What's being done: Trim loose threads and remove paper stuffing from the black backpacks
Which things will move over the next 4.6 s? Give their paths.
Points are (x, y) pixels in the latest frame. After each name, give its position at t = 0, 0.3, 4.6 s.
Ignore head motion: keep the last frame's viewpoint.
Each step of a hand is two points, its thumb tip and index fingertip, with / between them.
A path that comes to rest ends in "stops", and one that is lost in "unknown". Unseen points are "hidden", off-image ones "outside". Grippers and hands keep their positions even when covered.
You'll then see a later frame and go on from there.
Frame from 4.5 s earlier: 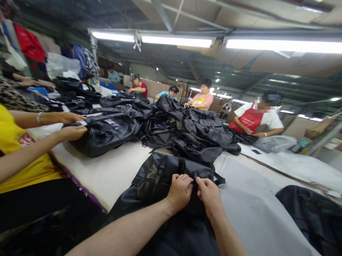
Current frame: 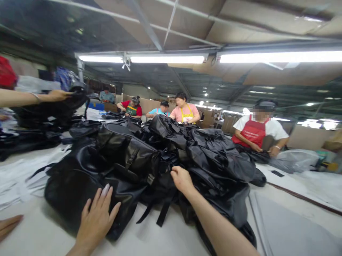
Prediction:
right hand: (174, 171)/(173, 168) (218, 159)/(217, 157) outside

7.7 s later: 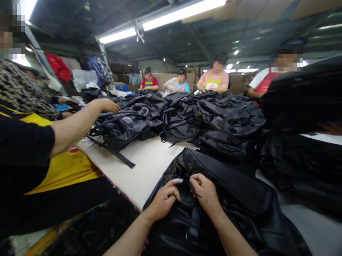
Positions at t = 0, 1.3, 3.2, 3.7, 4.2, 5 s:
black leather backpack: (219, 213) (217, 211) (180, 165) (180, 165) (189, 181) (214, 230)
left hand: (175, 196)/(180, 203) (185, 189)/(185, 189) unknown
right hand: (191, 179)/(188, 182) (188, 181)/(186, 174) unknown

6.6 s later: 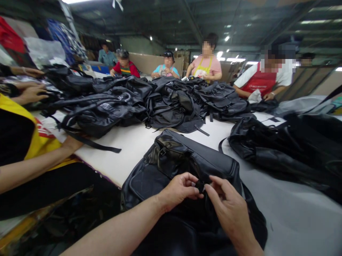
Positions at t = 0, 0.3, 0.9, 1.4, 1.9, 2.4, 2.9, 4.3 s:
black leather backpack: (190, 198) (189, 195) (189, 191) (188, 191) (191, 192) (187, 193) (189, 194) (175, 179)
left hand: (201, 193)/(198, 184) (199, 192)/(198, 185) (193, 194)/(196, 185) (195, 194)/(199, 185) (198, 187)/(196, 180) (198, 183)/(196, 180) (195, 195)/(198, 183) (194, 193)/(202, 181)
right hand: (208, 187)/(209, 179) (204, 175)/(204, 179) (201, 182)/(207, 191) (200, 174)/(207, 184) (199, 187)/(200, 195) (196, 211)/(190, 215) (206, 190)/(200, 181) (203, 186)/(208, 175)

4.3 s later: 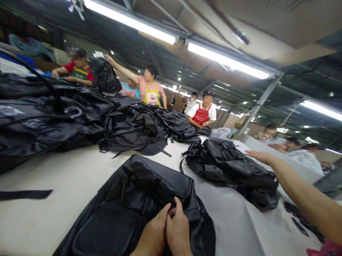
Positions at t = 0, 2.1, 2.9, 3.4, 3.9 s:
black leather backpack: (142, 213) hidden (142, 186) (139, 196) (148, 219)

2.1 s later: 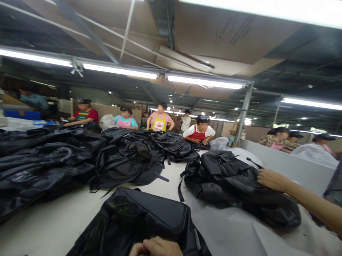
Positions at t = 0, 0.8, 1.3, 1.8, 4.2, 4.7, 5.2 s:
black leather backpack: hidden (129, 227) (127, 242) outside (142, 250) (142, 250) outside

